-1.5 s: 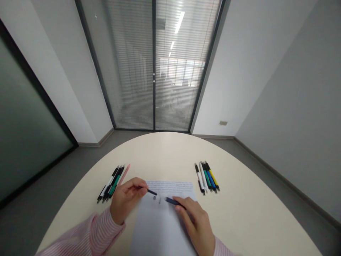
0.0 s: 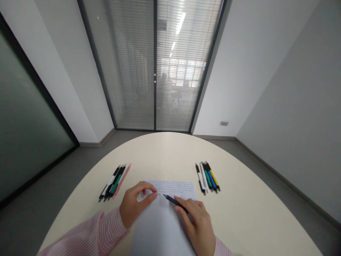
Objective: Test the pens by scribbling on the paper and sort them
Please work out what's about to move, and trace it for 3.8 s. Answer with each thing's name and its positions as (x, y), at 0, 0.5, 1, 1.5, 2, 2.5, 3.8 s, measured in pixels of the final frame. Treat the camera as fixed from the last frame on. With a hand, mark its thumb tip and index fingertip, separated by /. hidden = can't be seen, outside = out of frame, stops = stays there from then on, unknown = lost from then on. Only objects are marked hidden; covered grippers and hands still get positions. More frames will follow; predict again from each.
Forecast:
small metal spring: (159, 194) (161, 201) hidden hidden hidden hidden hidden
silver pen tip cone: hidden hidden (155, 197) (161, 198) (162, 204) (161, 203) (158, 194)
left hand: (155, 193)/(156, 192) (160, 200)/(160, 200) (154, 198)/(158, 194) (160, 202)/(159, 198) (160, 204)/(161, 203) (159, 205)/(161, 202) (157, 197)/(157, 195)
right hand: (178, 207)/(173, 198) (176, 210)/(171, 202) (179, 207)/(174, 198) (179, 207)/(173, 198) (177, 209)/(174, 208) (177, 210)/(174, 210) (181, 204)/(183, 199)

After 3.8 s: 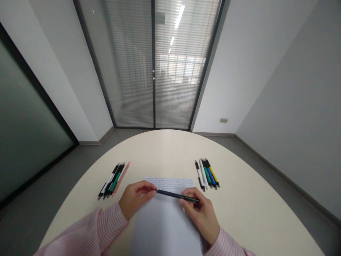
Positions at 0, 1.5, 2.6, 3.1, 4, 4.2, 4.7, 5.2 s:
black pen barrel: (178, 196) (201, 188) (201, 186) (202, 186) (201, 187) (213, 190) (195, 190) (198, 190)
left hand: (156, 194)/(156, 191) (159, 222)/(158, 222) (162, 224)/(165, 216) stops
right hand: (180, 200)/(183, 195) (202, 170)/(195, 166) (183, 181)/(188, 192) (183, 181)/(188, 191) (184, 180)/(190, 189) (189, 177)/(187, 184) (207, 173)/(185, 175) (206, 170)/(198, 184)

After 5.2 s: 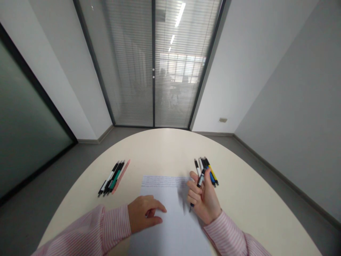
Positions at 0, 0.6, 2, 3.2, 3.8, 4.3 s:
black pen barrel: (198, 187) (228, 166) (215, 173) stops
pink pen barrel: (121, 176) (121, 176) (121, 176) (125, 169) (151, 179) (168, 187)
pink pen tip cone: hidden hidden hidden hidden (131, 171) (150, 182)
left hand: (162, 221)/(165, 213) (162, 222)/(164, 214) (162, 221)/(159, 217) (126, 168)/(125, 171) (148, 177)/(149, 176) (157, 186)/(155, 181)
right hand: (206, 168)/(198, 182) (236, 169)/(237, 167) (176, 212)/(181, 224) (167, 223)/(172, 231) (172, 207)/(171, 195) (185, 190)/(183, 190)

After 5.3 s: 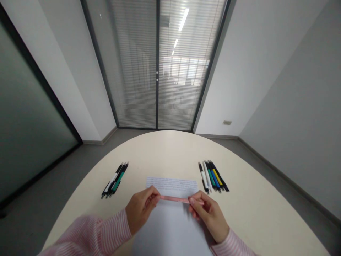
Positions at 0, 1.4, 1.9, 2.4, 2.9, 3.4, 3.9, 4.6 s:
left hand: (158, 197)/(158, 203) (156, 193)/(158, 198) (156, 194)/(158, 196) (155, 193)/(158, 194) (157, 195)/(158, 193) (157, 193)/(154, 203) (155, 191)/(155, 200) (152, 196)/(155, 198)
right hand: (189, 199)/(191, 207) (187, 199)/(188, 202) (187, 198)/(188, 198) stops

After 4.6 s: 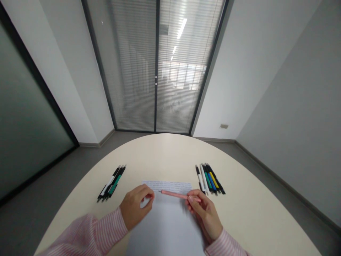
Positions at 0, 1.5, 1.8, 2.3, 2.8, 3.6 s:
pink pen barrel: (181, 196) (198, 208) (204, 205) (204, 205) (201, 211) (203, 198)
small metal spring: hidden (166, 210) (161, 201) stops
pink pen's ink refill: hidden (172, 210) (176, 202) (176, 202) (173, 212) (166, 209)
left hand: (150, 197)/(153, 200) (161, 208)/(165, 212) (158, 205)/(161, 208) (161, 207)/(163, 206) (164, 210)/(167, 213) (166, 240)/(169, 233)
right hand: (189, 196)/(188, 197) (191, 205)/(189, 205) (193, 201)/(191, 202) (192, 201)/(190, 204) (191, 209)/(187, 208) (195, 196)/(195, 192)

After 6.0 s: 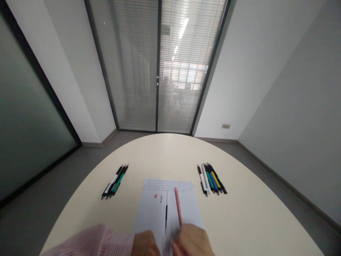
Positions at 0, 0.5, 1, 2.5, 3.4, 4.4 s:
pink pen barrel: (178, 207) (178, 203) (183, 201) (180, 208) (181, 208) (182, 206)
left hand: outside outside (171, 225)/(173, 224) (160, 206)/(163, 203) (158, 203)/(160, 197) (159, 199)/(160, 198)
right hand: (171, 234)/(168, 240) (177, 214)/(175, 216) (184, 207)/(183, 196) (185, 213)/(173, 207) (185, 213)/(176, 207) (186, 210)/(176, 202)

